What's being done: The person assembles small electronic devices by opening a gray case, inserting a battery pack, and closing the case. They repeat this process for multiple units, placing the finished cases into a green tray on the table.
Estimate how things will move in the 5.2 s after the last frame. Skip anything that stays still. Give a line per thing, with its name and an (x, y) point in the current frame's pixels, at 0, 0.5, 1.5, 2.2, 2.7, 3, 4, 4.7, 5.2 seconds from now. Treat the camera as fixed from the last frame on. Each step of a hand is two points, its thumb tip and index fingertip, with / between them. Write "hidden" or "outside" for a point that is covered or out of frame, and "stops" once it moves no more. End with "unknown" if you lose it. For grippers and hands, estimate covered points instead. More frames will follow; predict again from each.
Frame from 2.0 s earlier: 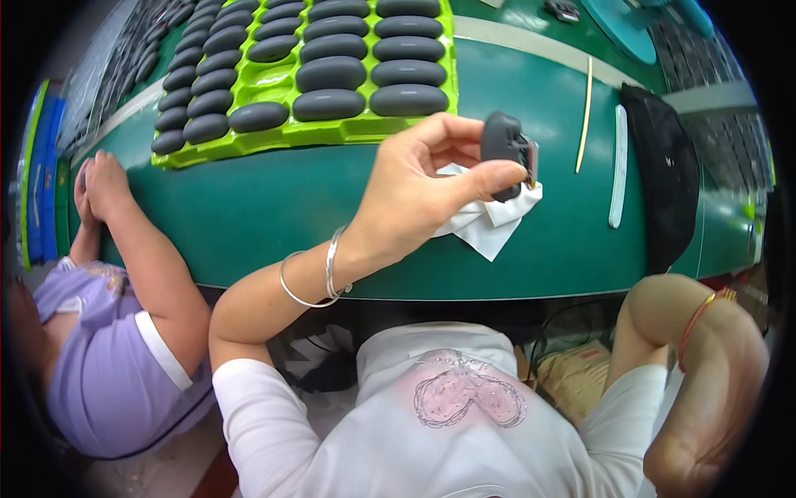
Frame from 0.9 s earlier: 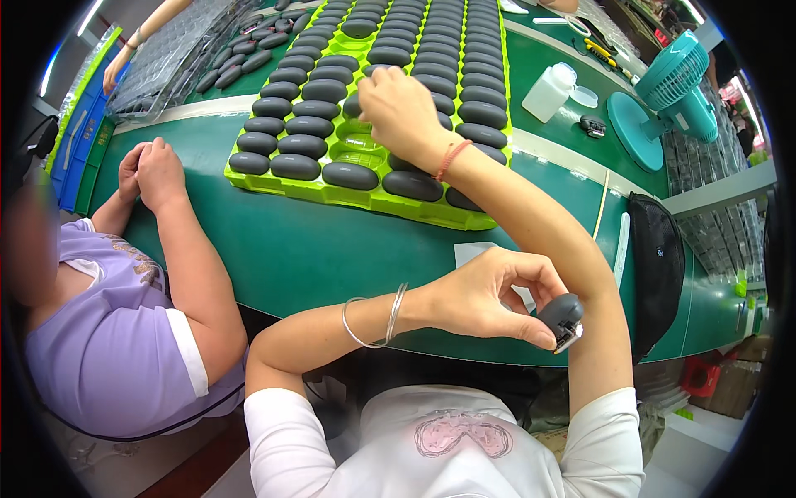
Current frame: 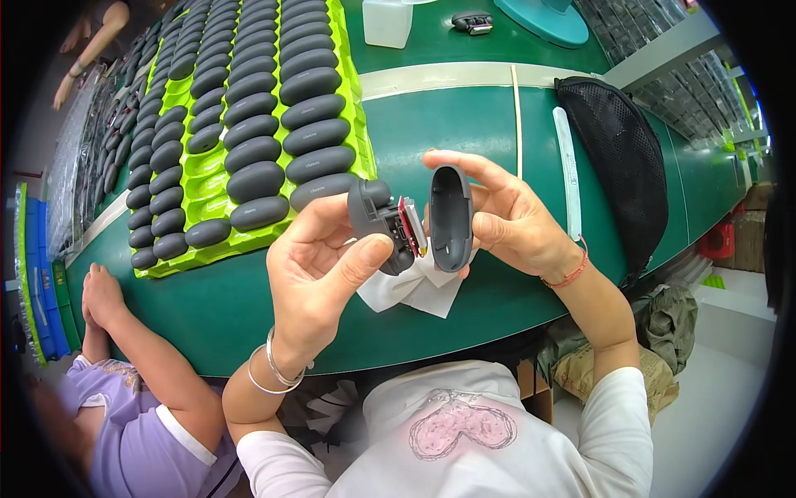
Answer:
gray earbud case inner assembly with lid and battery: (386, 225) (401, 231) (403, 231) (400, 230) (402, 230) (406, 228) (428, 234) (438, 297) (441, 257)
gray oval case outer shell: (450, 219) (443, 221) (434, 226) (429, 229) (431, 231) (436, 229) (436, 258) (446, 319) (450, 278)
left hand: (382, 249)/(372, 195) (408, 254)/(394, 208) (417, 260)/(397, 218) (411, 251)/(399, 216) (411, 256)/(400, 219) (413, 249)/(406, 215) (429, 275)/(412, 216) (442, 324)/(423, 282) (445, 294)/(424, 233)
right hand: (478, 221)/(425, 161) (451, 246)/(428, 173) (439, 253)/(423, 187) (432, 257)/(413, 187) (427, 263)/(410, 190) (432, 256)/(417, 192) (441, 284)/(430, 208) (449, 349)/(437, 269) (440, 309)/(439, 228)

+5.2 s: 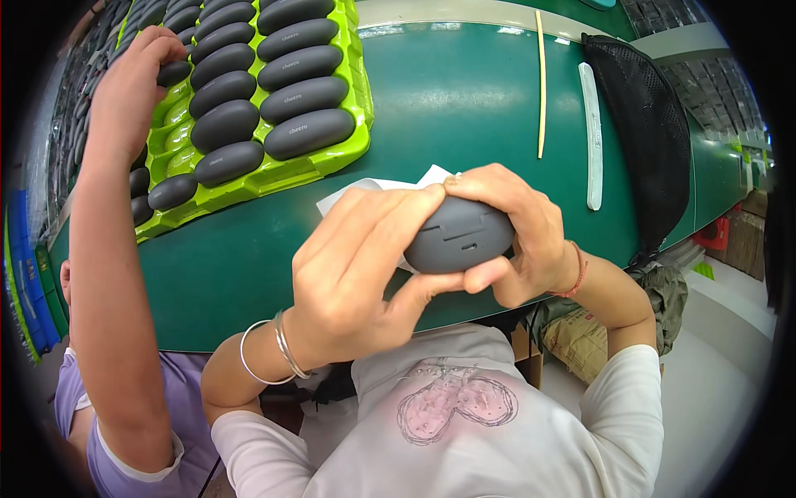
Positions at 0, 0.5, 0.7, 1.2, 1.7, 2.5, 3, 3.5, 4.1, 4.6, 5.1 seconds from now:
gray earbud case inner assembly with lid and battery: (454, 219) (439, 194) (417, 197) (421, 193) (455, 192) (455, 214) (463, 229) (465, 233) (460, 237) (468, 183) (459, 174)
gray oval case outer shell: (465, 247) (454, 226) (445, 216) (445, 215) (460, 211) (462, 248) (469, 262) (471, 266) (466, 270) (474, 218) (463, 202)
left hand: (456, 264)/(436, 187) (438, 240)/(418, 173) (432, 232)/(410, 171) (438, 230)/(413, 169) (435, 234)/(425, 174) (396, 198)/(413, 172) (420, 250)/(419, 208) (420, 252)/(406, 226) (399, 229)/(395, 235) (397, 191)/(409, 189) (417, 197)/(429, 174)
right hand: (449, 282)/(454, 182) (459, 251)/(455, 142) (461, 231)/(452, 143) (479, 195)/(448, 144) (462, 230)/(431, 194) (451, 268)/(442, 191) (447, 275)/(455, 219) (448, 276)/(450, 215) (451, 293)/(450, 227) (454, 245)/(468, 166) (499, 171)/(452, 160)

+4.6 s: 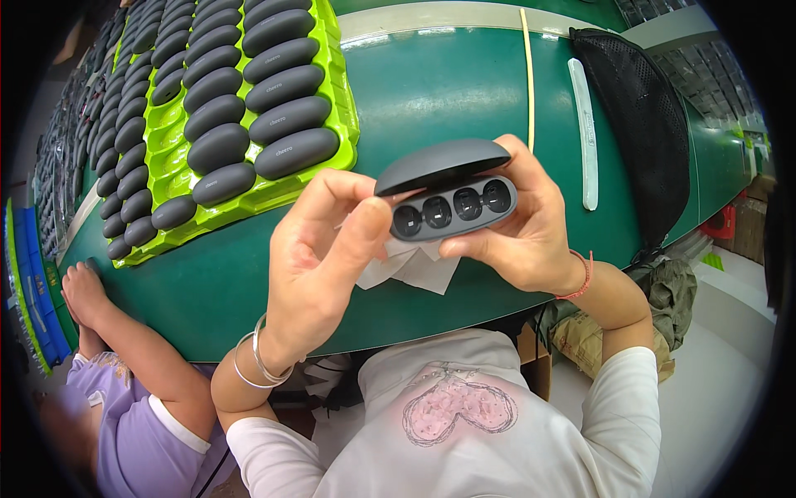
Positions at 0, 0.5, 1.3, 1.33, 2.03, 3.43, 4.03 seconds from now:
gray earbud case inner assembly with lid and battery: (449, 193) (441, 184) (453, 211) (454, 215) (421, 163) (436, 170) (442, 191)
gray oval case outer shell: (456, 228) (446, 212) (434, 191) (434, 193) (422, 193) (445, 200) (447, 208)
left hand: (375, 207)/(392, 203) (400, 210)/(414, 185) (399, 218)/(408, 170) (399, 223)/(409, 172) (357, 169)/(395, 168) (412, 190)/(411, 172) (425, 229)/(417, 157)
right hand: (440, 255)/(449, 176) (482, 179)/(436, 169) (466, 209)/(440, 164) (467, 213)/(441, 164) (471, 150)/(424, 176) (437, 213)/(422, 166) (441, 219)/(436, 180)

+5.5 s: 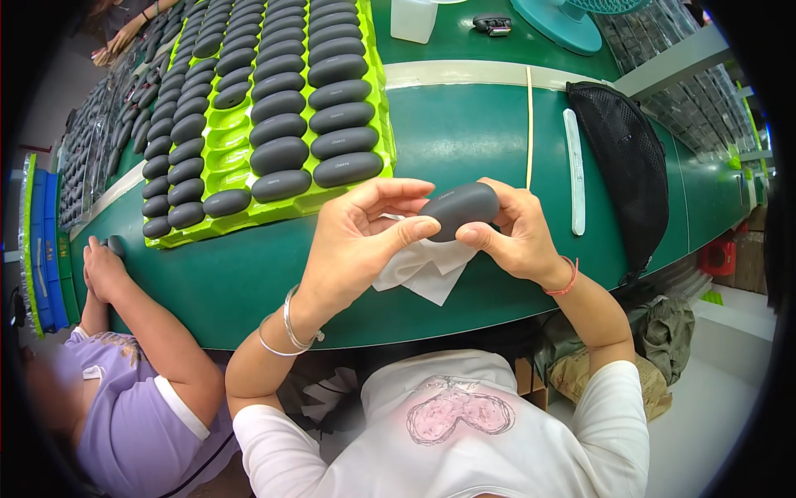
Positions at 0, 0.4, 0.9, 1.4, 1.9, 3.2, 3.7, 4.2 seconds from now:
gray earbud case inner assembly with lid and battery: (458, 207) (459, 204) (365, 92) (222, 176) stops
gray oval case outer shell: (463, 223) (463, 217) (368, 107) (224, 185) stops
gray earbud case inner assembly with lid and battery: hidden hidden hidden hidden hidden (444, 110) (451, 181) (458, 185)
left hand: (430, 218)/(429, 189) (443, 239)/(442, 189) (449, 225)/(454, 205) (458, 232)/(467, 214) (360, 114)/(342, 163) (430, 126)/(427, 89) (446, 208)/(431, 154) (425, 197)/(430, 156)
right hand: (457, 235)/(452, 211) (461, 220)/(451, 194) (358, 107)/(362, 72) (218, 181)/(212, 163) (234, 114)/(256, 120) (497, 157)/(465, 138) (472, 203)/(460, 168) (481, 206)/(464, 166)

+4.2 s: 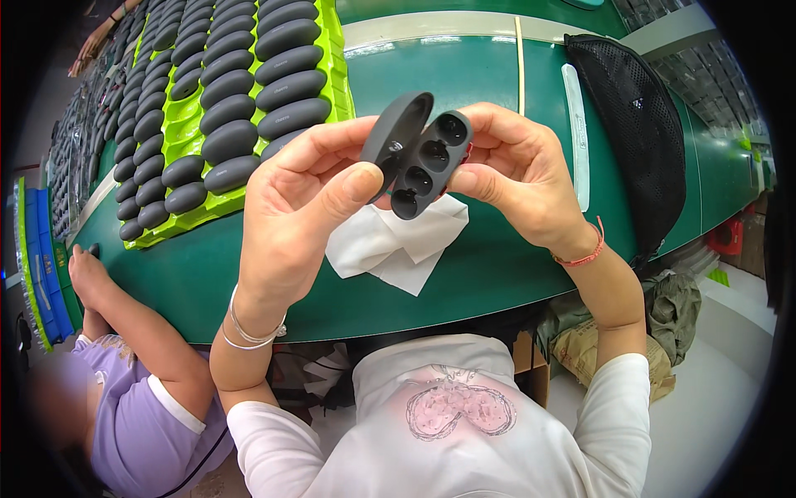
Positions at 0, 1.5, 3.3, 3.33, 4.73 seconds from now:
gray earbud case inner assembly with lid and battery: (419, 157) (429, 210) (409, 188) (407, 188) (412, 176)
left hand: (371, 177)/(383, 123) (387, 184)/(395, 170) (423, 233)/(388, 144) (421, 227)/(387, 144) (413, 204)/(408, 139)
right hand: (452, 182)/(429, 132) (445, 258)/(442, 194) (454, 206)/(414, 131) (452, 210)/(414, 131) (436, 202)/(426, 138)

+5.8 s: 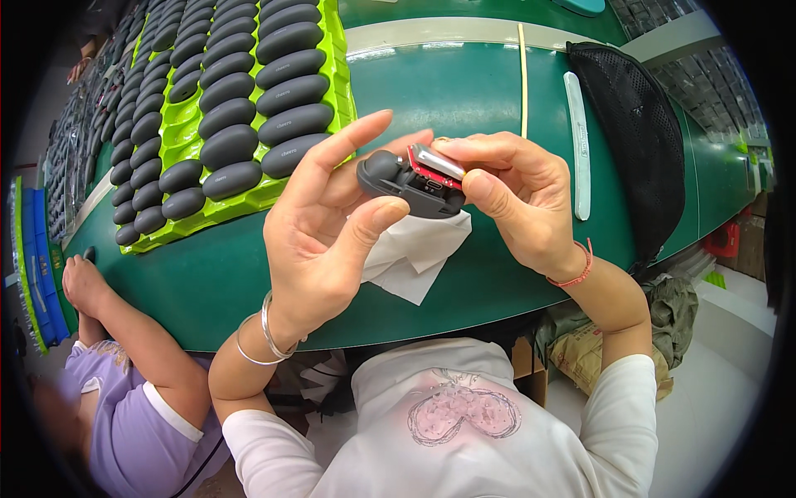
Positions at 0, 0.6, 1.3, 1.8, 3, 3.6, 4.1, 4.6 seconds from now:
gray earbud case inner assembly with lid and battery: (414, 182) (432, 191) (436, 207) (443, 226) (372, 196) (385, 200) (356, 183) (369, 186)
gray oval case outer shell: (184, 87) (184, 87) (184, 87) (184, 87) (184, 87) (195, 84) (276, 47) (411, 173)
left hand: (400, 205)/(377, 114) (405, 218)/(406, 152) (401, 198)/(427, 151) (409, 228)/(437, 158) (378, 210)/(364, 156) (395, 217)/(380, 162) (357, 200)/(350, 139) (367, 202)/(353, 148)
right hand: (467, 183)/(443, 146) (474, 203)/(456, 155) (459, 229)/(456, 162) (481, 289)/(454, 187) (204, 84)/(194, 70) (207, 76)/(197, 70) (289, 32)/(279, 19) (430, 188)/(405, 115)

